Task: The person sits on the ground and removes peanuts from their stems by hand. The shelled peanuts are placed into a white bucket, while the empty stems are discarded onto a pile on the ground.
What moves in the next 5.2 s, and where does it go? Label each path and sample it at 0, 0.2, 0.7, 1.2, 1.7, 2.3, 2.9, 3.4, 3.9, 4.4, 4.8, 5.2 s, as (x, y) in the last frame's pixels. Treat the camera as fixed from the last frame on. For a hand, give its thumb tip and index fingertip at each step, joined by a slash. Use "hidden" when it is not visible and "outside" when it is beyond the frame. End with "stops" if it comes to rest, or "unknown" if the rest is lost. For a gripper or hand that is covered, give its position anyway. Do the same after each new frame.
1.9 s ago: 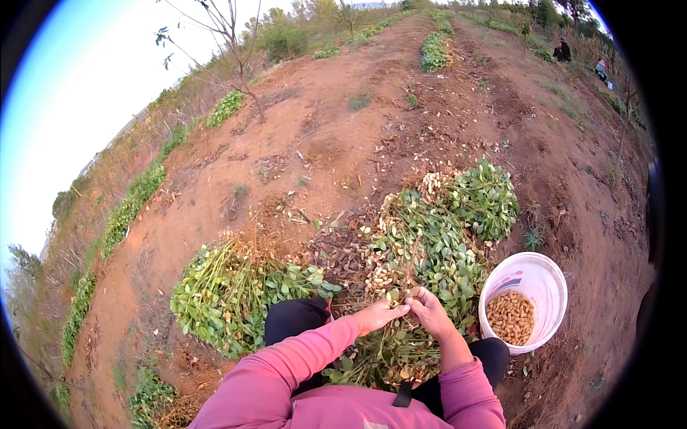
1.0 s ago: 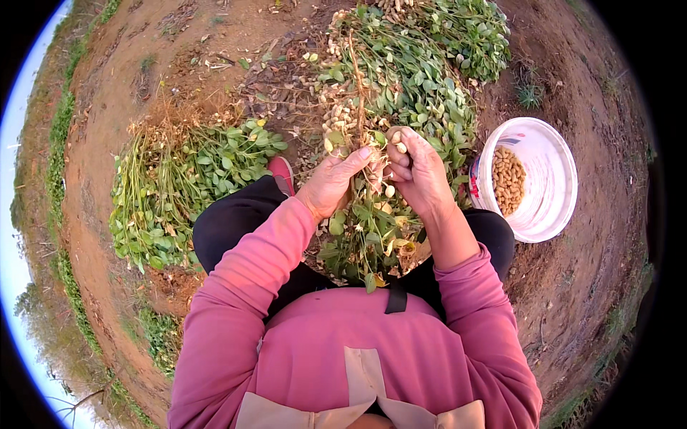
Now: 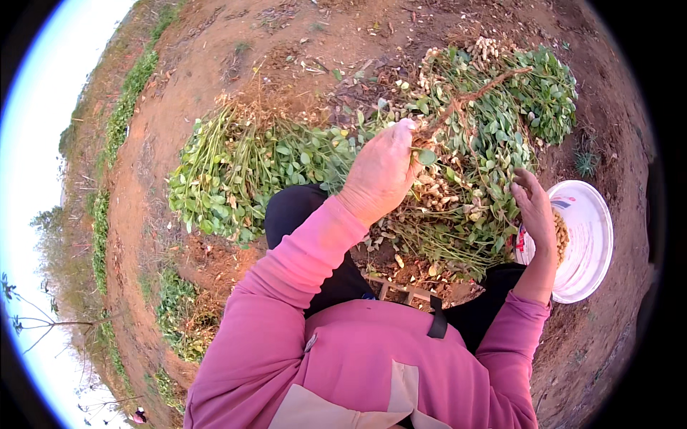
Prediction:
leafy peanut plant with long bare root: (389, 150) (265, 134) (248, 167) hidden hidden hidden hidden hidden hidden hidden hidden hidden
bunch of peanut plants with many pods: (445, 231) (445, 231) (445, 231) (445, 231) (429, 222) (481, 159) (440, 144) (440, 180) (410, 167) (407, 141) (395, 149) (395, 156)
left hand: (407, 148)/(400, 125) (265, 83)/(246, 77) (303, 144)/(305, 141) (387, 156)/(382, 149) (383, 154)/(378, 143) (428, 189)/(423, 137) (404, 107)/(428, 112) (398, 106)/(388, 103) (416, 127)/(397, 121) (380, 96)/(386, 90) (374, 104)/(384, 94) (363, 106)/(387, 99)
right hand: (512, 184)/(514, 170) (510, 191)/(513, 176) (492, 197)/(495, 182) (445, 210)/(448, 205) (418, 199)/(419, 185) (531, 116)/(522, 112) (450, 182)/(476, 134) (443, 170)/(438, 156) (405, 196)/(414, 175) (432, 173)/(447, 140) (455, 148)/(465, 123) (454, 156)/(458, 153)

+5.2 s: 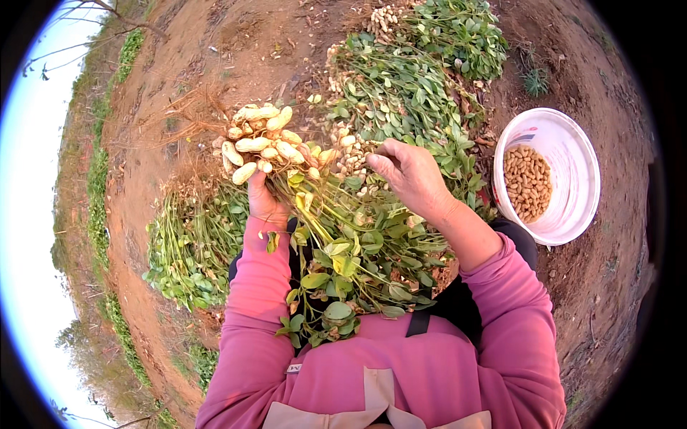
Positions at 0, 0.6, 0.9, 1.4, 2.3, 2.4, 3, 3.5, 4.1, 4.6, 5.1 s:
bunch of peanut plants with many pods: (304, 198) (320, 210) (324, 211) (306, 212) (312, 200) (315, 201) (320, 202) (322, 200) (328, 200) (320, 212) (330, 211)
left hand: (257, 164)/(283, 139) (284, 169)/(326, 153) (282, 173)/(336, 164) (275, 159)/(311, 165) (279, 146)/(316, 149) (286, 144)/(320, 150) (298, 143)/(320, 143) (290, 142)/(327, 144) (308, 150)/(347, 164) (281, 164)/(334, 172) (293, 165)/(348, 167)
right hand: (369, 166)/(376, 158) (357, 183)/(348, 159) (364, 181)/(366, 168) (501, 123)/(512, 127) (366, 198)/(369, 190) (370, 185)/(375, 178) (357, 170)/(359, 162) (349, 171)/(354, 183) (339, 159)/(337, 154) (404, 126)/(405, 152) (351, 159)/(352, 167)

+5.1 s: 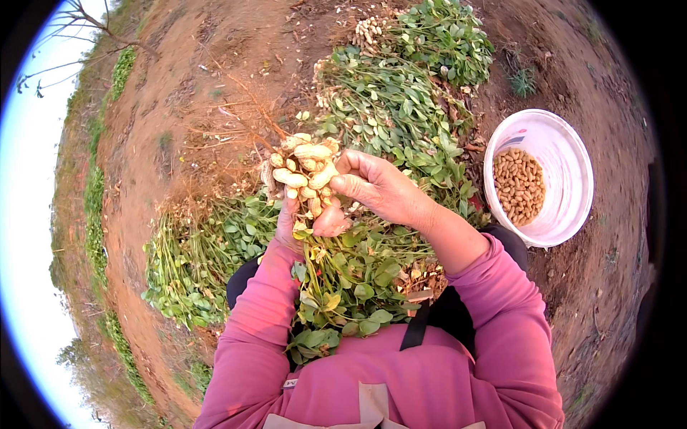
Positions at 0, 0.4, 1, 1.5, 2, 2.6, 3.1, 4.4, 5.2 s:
bunch of peanut plants with many pods: (317, 231) (330, 239) (323, 224) (305, 183) (319, 185) (325, 194) (334, 193) (313, 203) (335, 207)
left hand: (279, 188)/(333, 186) (318, 204)/(360, 203) (314, 167)/(328, 169) (315, 167)/(302, 151) (326, 172)/(315, 156) (334, 174)/(323, 153) (353, 180)/(341, 155) (313, 157)/(308, 148) (350, 177)/(351, 155)
right hand: (334, 179)/(337, 186) (397, 194)/(405, 200) (465, 148)/(469, 126) (369, 170)/(372, 156) (328, 173)/(348, 139) (330, 170)/(341, 147) (346, 137)/(357, 151) (502, 127)/(510, 126) (341, 170)/(351, 137)

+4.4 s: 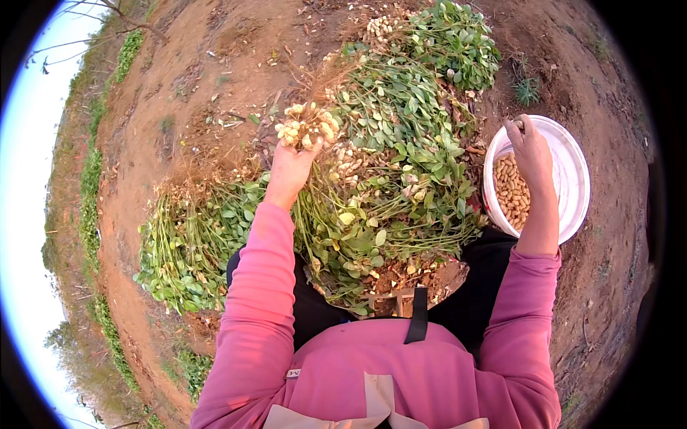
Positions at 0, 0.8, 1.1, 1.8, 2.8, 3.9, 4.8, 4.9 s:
bunch of peanut plants with many pods: (317, 188) (340, 191) (336, 193) (338, 205) (332, 185) (329, 186) (319, 188) (320, 188)
left hand: (320, 143)/(315, 134) (357, 162)/(358, 142) (354, 166)/(356, 144) (346, 178)/(362, 164) (301, 142)/(340, 121) (314, 146)/(330, 146) (311, 138)/(305, 139) (312, 139)/(307, 139)
right hand: (505, 128)/(512, 127) (349, 154)/(361, 123) (341, 146)/(352, 127) (385, 118)/(377, 127) (349, 164)/(358, 151) (386, 136)/(380, 134) (337, 210)/(335, 217) (335, 215)/(330, 221)

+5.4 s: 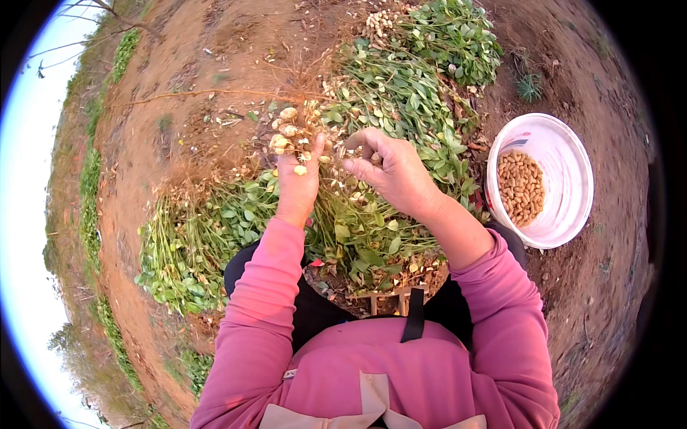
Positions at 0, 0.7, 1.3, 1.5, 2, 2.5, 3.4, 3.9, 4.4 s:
bunch of peanut plants with many pods: (325, 188) (322, 189) (317, 188) (323, 189) (320, 191) (339, 191) (323, 188) (337, 186) (346, 185)
left hand: (318, 137)/(319, 141) (315, 136)/(313, 135) (308, 145)/(304, 135) (317, 148)/(314, 136) (301, 135)/(309, 141) (288, 147)/(351, 135) (328, 159)/(323, 148) (341, 177)/(343, 159) (354, 174)/(350, 152)
right hand: (349, 167)/(358, 153) (344, 149)/(340, 158) (368, 121)/(362, 127) (332, 155)/(338, 160) (472, 121)/(476, 122) (345, 236)/(350, 193) (359, 183)/(372, 166) (367, 122)/(340, 140) (365, 125)/(351, 141)

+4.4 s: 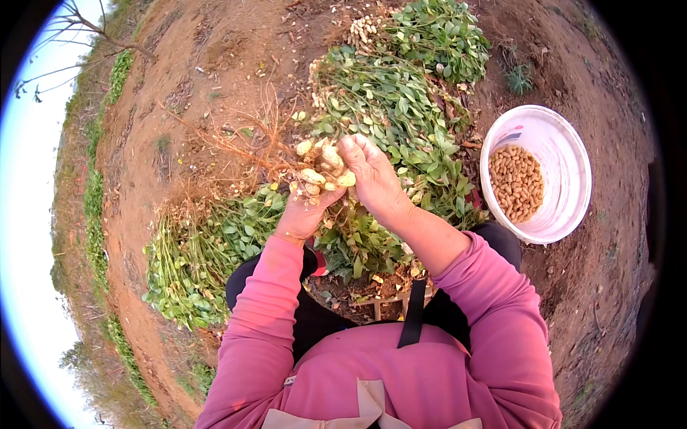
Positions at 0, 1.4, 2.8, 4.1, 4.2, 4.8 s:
bunch of peanut plants with many pods: (333, 198) (341, 210) (337, 222) (335, 197) (338, 197) (325, 196)
left hand: (340, 187)/(336, 165) (354, 200)/(352, 185) (339, 210)/(357, 191) (340, 180)/(335, 163) (341, 182)/(336, 166) (334, 166)/(328, 153)
right hand: (344, 139)/(334, 155) (346, 141)/(330, 161) (369, 154)/(377, 177) (322, 181)/(348, 155) (327, 177)/(352, 158) (328, 163)/(334, 168)

